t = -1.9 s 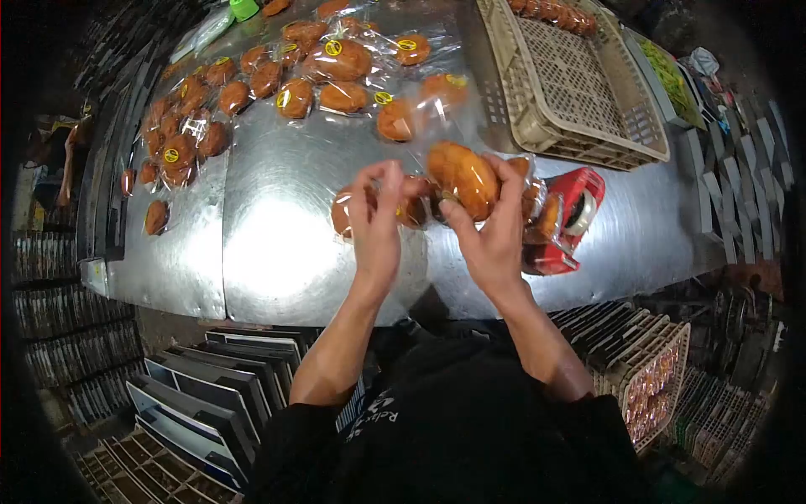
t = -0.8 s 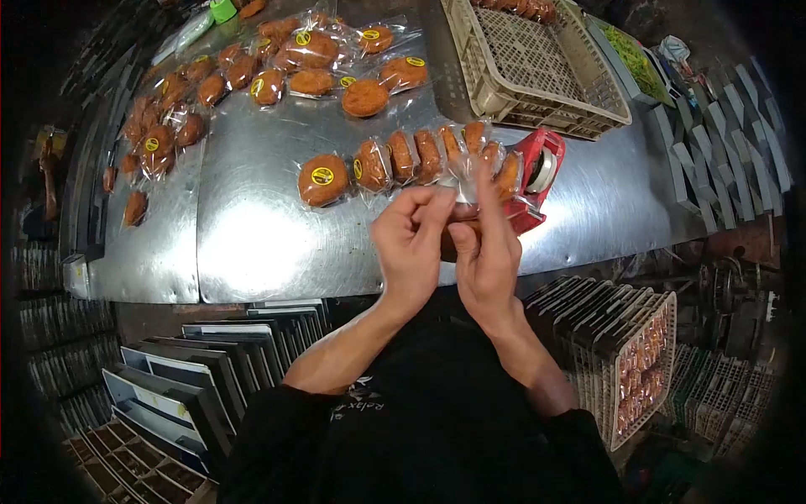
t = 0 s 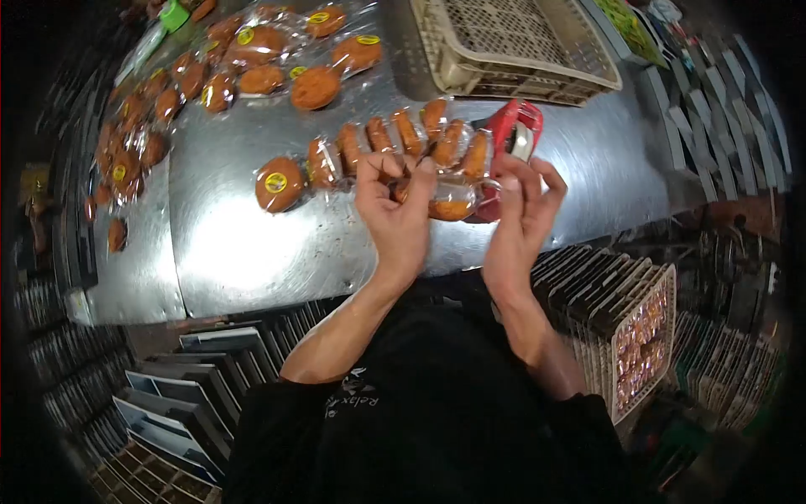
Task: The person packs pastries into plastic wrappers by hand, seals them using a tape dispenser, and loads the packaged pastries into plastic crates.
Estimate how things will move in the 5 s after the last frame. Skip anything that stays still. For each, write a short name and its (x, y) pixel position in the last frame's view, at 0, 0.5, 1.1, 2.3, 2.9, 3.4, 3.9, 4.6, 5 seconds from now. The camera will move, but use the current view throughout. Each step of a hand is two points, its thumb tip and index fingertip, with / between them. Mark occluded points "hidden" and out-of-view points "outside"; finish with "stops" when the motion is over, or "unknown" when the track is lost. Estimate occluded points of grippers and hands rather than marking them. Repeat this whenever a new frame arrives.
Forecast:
wrapped pastry with yellow sticker: (441, 199) (416, 203) (255, 183) (279, 186) stops
wrapped pastry with yellow sticker: (278, 184) (278, 184) (251, 229) (358, 162) (434, 249) (418, 254) (380, 249) (455, 215) (425, 222)
left hand: (426, 164)/(396, 175) (403, 170)/(383, 180) (222, 238)/(211, 218) (281, 163)/(288, 150) (387, 191)/(406, 213) (347, 254)/(345, 232) (350, 234)/(349, 224) (448, 181)/(424, 175) (418, 184)/(396, 173)
right hand: (498, 183)/(517, 165) (474, 224)/(472, 234) (267, 202)/(262, 181) (358, 154)/(366, 123) (536, 236)/(524, 226) (464, 238)/(449, 233) (377, 249)/(371, 221) (509, 195)/(520, 186) (524, 166)/(517, 175)

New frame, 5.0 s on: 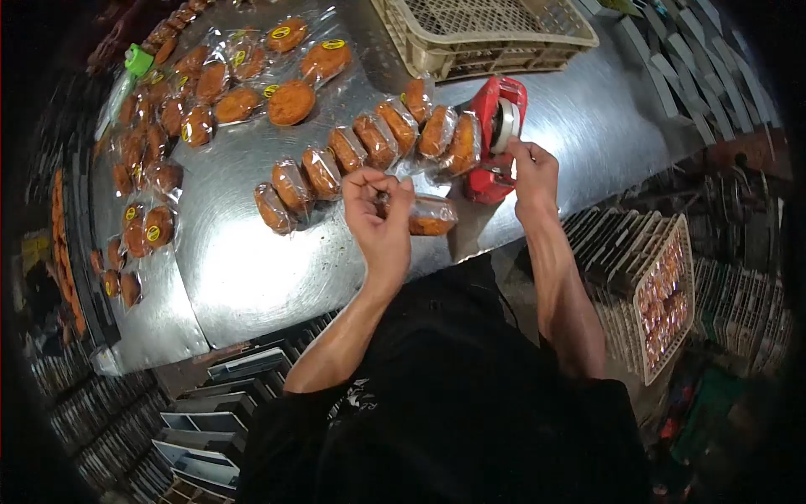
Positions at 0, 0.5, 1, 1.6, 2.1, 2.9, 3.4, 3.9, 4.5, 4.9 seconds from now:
wrapped pastry with yellow sticker: (424, 215) (419, 223) (409, 237) (226, 252) hidden hidden hidden hidden hidden hidden
bunch of wrapped pastries: (327, 169) (327, 169) (327, 169) (327, 169) (270, 155) (511, 39) (511, 39) (511, 39) (507, 44) (517, 47)
bunch of wrapped pastries: (437, 129) (437, 129) (437, 129) (437, 129) (437, 129) (437, 129) (437, 129) (415, 139) (352, 182) (352, 182)
beige plastic crate: (481, 24) (481, 24) (481, 24) (481, 24) (481, 24) outside (471, 1) stops
left hand: (406, 182)/(383, 175) (402, 187)/(378, 181) (400, 201)/(384, 192) (234, 240)/(208, 234) (301, 162)/(254, 117) outside (380, 65)/(353, 53) (395, 151)/(339, 115) (468, 13)/(434, 7) (523, 5)/(504, 15)
right hand: (514, 142)/(508, 151) (515, 154)/(508, 166) (402, 237)/(422, 230) (330, 196)/(294, 150) (307, 120)/(283, 111) (610, 7)/outside (462, 87)/(461, 62) (434, 61)/(440, 47) (517, 35)/(496, 6) (551, 40)/(526, 11)

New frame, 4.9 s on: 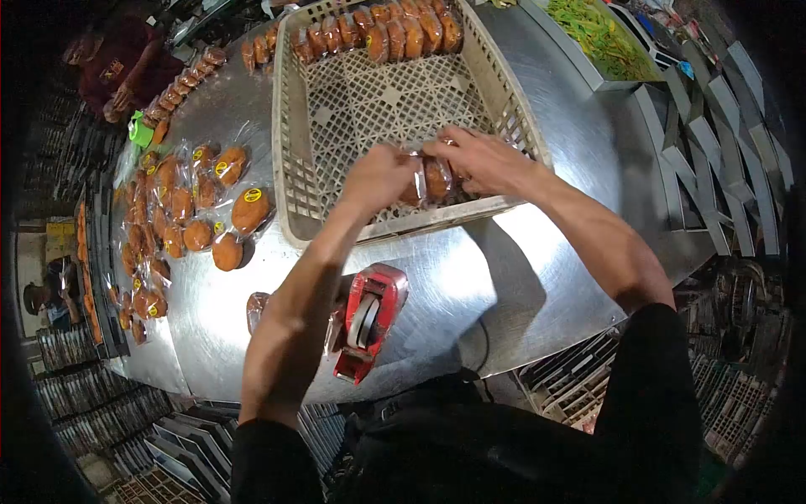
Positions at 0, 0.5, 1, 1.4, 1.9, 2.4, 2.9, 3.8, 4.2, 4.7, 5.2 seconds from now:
bunch of wrapped pastries: (290, 315) (290, 315) (316, 298) (252, 308) (369, 188) (342, 202) stops
beige plastic crate: (397, 116) (397, 116) (397, 116) (397, 116) (397, 116) (389, 125) (361, 153) stops
red tape dispenser: (368, 321) (368, 321) (368, 321) (368, 321) (368, 321) (368, 321) (355, 331) (317, 362) stops
wrapped pastry with yellow sticker: (251, 209) (251, 209) (251, 209) (251, 209) (251, 209) (251, 209) (270, 231) (247, 399) (252, 403) (256, 448) (249, 421)
left hand: (417, 153)/(401, 164) (387, 184)/(366, 174) (283, 352)/(270, 290) (249, 350)/(219, 301) (360, 215)/(343, 169) (319, 178)/(287, 149) (271, 246)/(251, 225) (201, 395)/(202, 386) (220, 417)/(212, 401) (221, 461)/(218, 447) (202, 411)/(208, 405)
right hand: (472, 186)/(434, 151) (424, 324)/(390, 252) (321, 334)/(302, 296) (267, 317)/(235, 295) (388, 197)/(366, 158) (488, 230)/(501, 196) (314, 394)/(312, 380) (225, 411)/(227, 402) (233, 421)/(234, 415) (251, 471)/(251, 461) (234, 443)/(234, 434)

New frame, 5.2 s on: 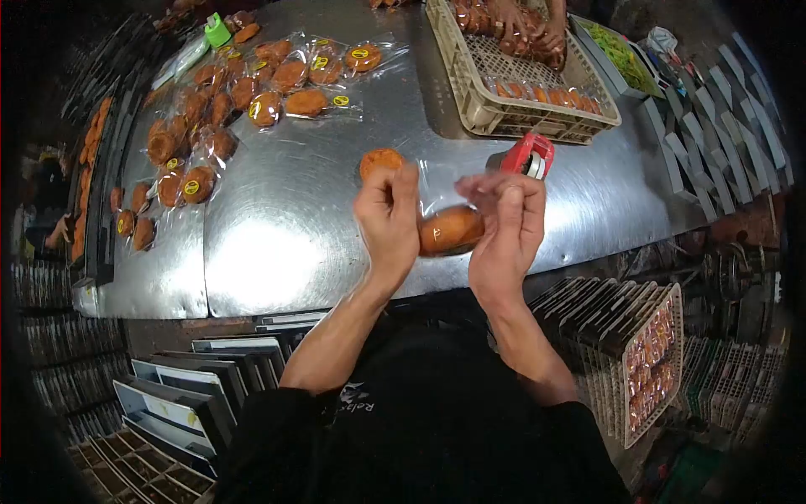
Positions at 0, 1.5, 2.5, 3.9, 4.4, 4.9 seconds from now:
wrapped pastry with yellow sticker: (450, 231) (500, 257) (451, 212) (460, 230) (457, 214) (491, 145)
left hand: (419, 176)/(416, 180) (457, 189)/(456, 208) (440, 194)/(431, 178) (443, 208)/(424, 198) (453, 201)/(432, 186) (484, 148)/(466, 153)
right hand: (514, 188)/(503, 184) (552, 219)/(540, 214) (455, 205)/(452, 184) (502, 241)/(501, 254) (471, 217)/(479, 202) (541, 149)/(536, 145)

